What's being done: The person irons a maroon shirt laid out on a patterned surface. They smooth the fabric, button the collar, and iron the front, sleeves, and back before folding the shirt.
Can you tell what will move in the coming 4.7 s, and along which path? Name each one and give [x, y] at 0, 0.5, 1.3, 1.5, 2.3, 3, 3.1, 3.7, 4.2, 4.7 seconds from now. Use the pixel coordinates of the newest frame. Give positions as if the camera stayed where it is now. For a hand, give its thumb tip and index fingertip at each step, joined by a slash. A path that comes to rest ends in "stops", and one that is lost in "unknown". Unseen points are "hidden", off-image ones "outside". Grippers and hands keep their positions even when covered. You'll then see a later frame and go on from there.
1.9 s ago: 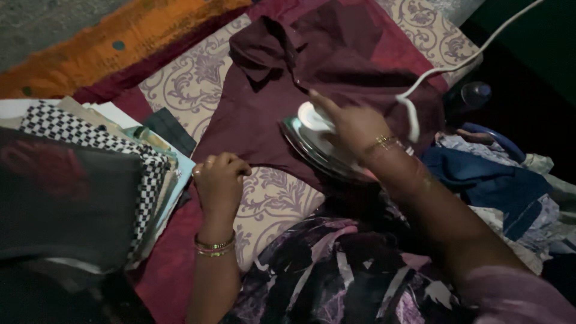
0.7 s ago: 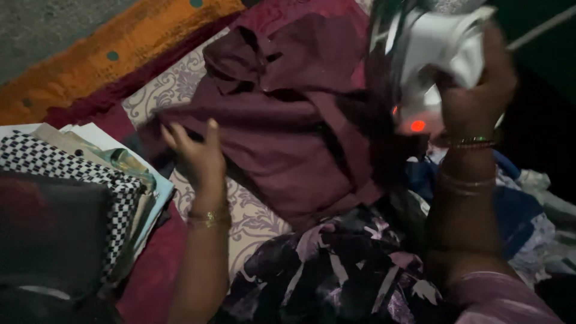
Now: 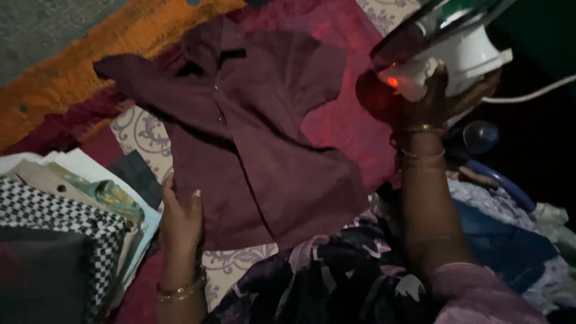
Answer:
maroon shirt: [248, 148] [250, 150] [260, 157] [260, 156] [240, 111] [242, 139] stops
white electric iron: [441, 50] [424, 47] stops
left hand: [196, 192]/[169, 174] [194, 212]/[178, 190] [195, 207]/[177, 197] [188, 117]/[184, 108] [126, 28]/[111, 20] [194, 139]/[176, 122] [190, 132]/[169, 118] [211, 163]/[188, 138] [247, 222]/[223, 193] [276, 240]/[269, 203]
right hand: [435, 62]/[455, 50] [412, 122]/[427, 114] [318, 70]/[324, 49] [297, 42]/[301, 16] outside [273, 257]/[253, 218] [276, 258]/[258, 226] [281, 256]/[262, 224] [317, 221]/[297, 206] [302, 233]/[294, 219]

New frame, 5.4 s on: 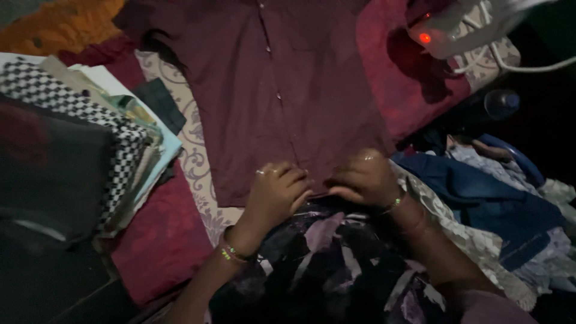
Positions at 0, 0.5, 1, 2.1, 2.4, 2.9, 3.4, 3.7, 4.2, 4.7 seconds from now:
white electric iron: [464, 24] hidden hidden [297, 164] [298, 167] [324, 179] [301, 173] [284, 171] [390, 182] [377, 133]
left hand: [310, 196]/[306, 187] [322, 190]/[312, 178] [330, 190]/[324, 180] [245, 207]/[240, 207] [228, 208]/[225, 209] [235, 202]/[220, 214] [239, 204]/[228, 209] [238, 201]/[227, 209] [248, 198]/[237, 193] [311, 182]/[272, 138]
right hand: [331, 189]/[336, 176] [386, 123]/[389, 104] [362, 105]/[369, 80] [285, 178]/[279, 141] [287, 185]/[273, 146] [318, 188]/[315, 158] [282, 182]/[288, 149] [272, 179]/[273, 149] [400, 190]/[397, 153] [385, 141]/[376, 106]

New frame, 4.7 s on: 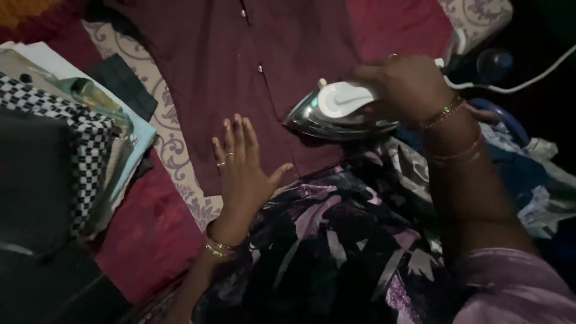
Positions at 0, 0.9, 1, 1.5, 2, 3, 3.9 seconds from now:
white electric iron: [353, 110] [402, 133] [407, 131] [331, 101] [312, 91] [338, 82] [310, 81]
left hand: [289, 166]/[242, 123] [292, 180]/[295, 159] [298, 185]/[302, 165] [300, 182]/[310, 169] [300, 182]/[311, 171] [301, 187]/[304, 173] [300, 185]/[303, 174]
right hand: [361, 118]/[350, 81] [408, 146]/[405, 121] [412, 146]/[413, 111] [324, 101]/[324, 61] [309, 98]/[302, 54] [331, 81]/[350, 44] [299, 63]/[322, 36]

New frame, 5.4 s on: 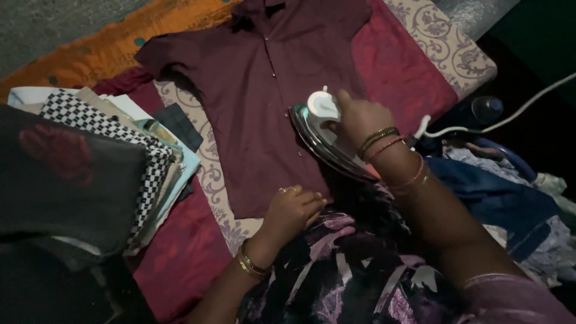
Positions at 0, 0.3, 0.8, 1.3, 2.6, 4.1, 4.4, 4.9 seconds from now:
white electric iron: [335, 135] [350, 156] [301, 108] [253, 112] [338, 142] [427, 19] stops
left hand: [322, 211]/[322, 203] [319, 213]/[324, 201] [318, 206]/[326, 199] [319, 208]/[327, 201] [317, 208]/[322, 199] [318, 205]/[318, 197] [269, 190]/[262, 179] [242, 194]/[222, 178]
right hand: [326, 126]/[343, 105] [345, 150]/[351, 116] [297, 109]/[290, 72] [243, 116]/[229, 83] [333, 145]/[314, 111] [417, 59]/[472, 42] [380, 139]/[394, 132] [348, 147]/[354, 123]

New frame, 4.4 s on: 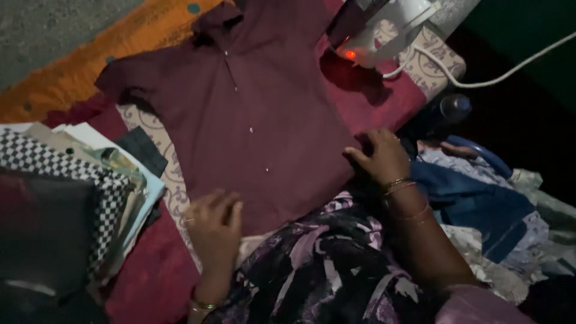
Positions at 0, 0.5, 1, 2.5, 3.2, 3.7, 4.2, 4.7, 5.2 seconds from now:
maroon shirt: [249, 121] [251, 120] [230, 102] [259, 128] [302, 148] [299, 152] [321, 132] [317, 156] [287, 165]
left hand: [242, 207]/[233, 197] [218, 213]/[197, 199] [244, 195]/[224, 181] [132, 133]/[125, 116] [236, 137]/[226, 133] [238, 181]/[232, 153] [274, 41]/[264, 6] [253, 120]/[251, 118] [192, 132]/[181, 132]
right hand: [353, 146]/[367, 138] [317, 158]/[321, 133] [249, 193]/[232, 175] [361, 225]/[349, 221] [449, 202]/[448, 199] [448, 200]/[447, 197] [454, 189]/[448, 184] [446, 178]/[439, 173] [432, 148]/[417, 140]

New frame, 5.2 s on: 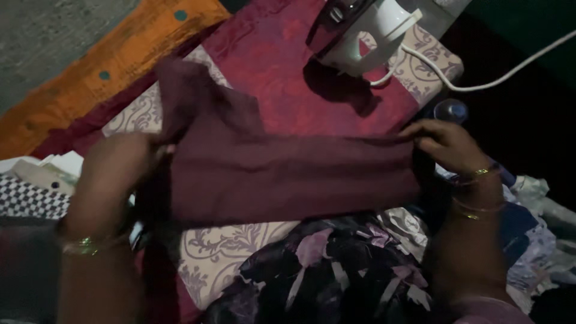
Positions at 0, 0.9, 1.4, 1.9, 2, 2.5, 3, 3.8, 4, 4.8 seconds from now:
maroon shirt: [275, 171] [288, 180] [282, 174] [247, 89] [261, 121] [262, 124] [267, 127] [273, 126] stops
left hand: [173, 147]/[164, 147] [201, 152]/[185, 153] [197, 145]/[184, 145] [126, 125]/[115, 92] [156, 146]/[147, 110] [172, 159]/[156, 146] [152, 167]/[161, 157] [183, 119]/[159, 118] [169, 106]/[154, 101] [237, 117]/[218, 91]
right hand: [422, 145]/[406, 138] [399, 153]/[396, 148] [397, 144]/[391, 133] [405, 118]/[406, 118] [387, 142]/[382, 141] [390, 155]/[378, 149] [381, 163]/[369, 160] [234, 172]/[232, 166] [232, 172]/[230, 164] [290, 126]/[297, 92]

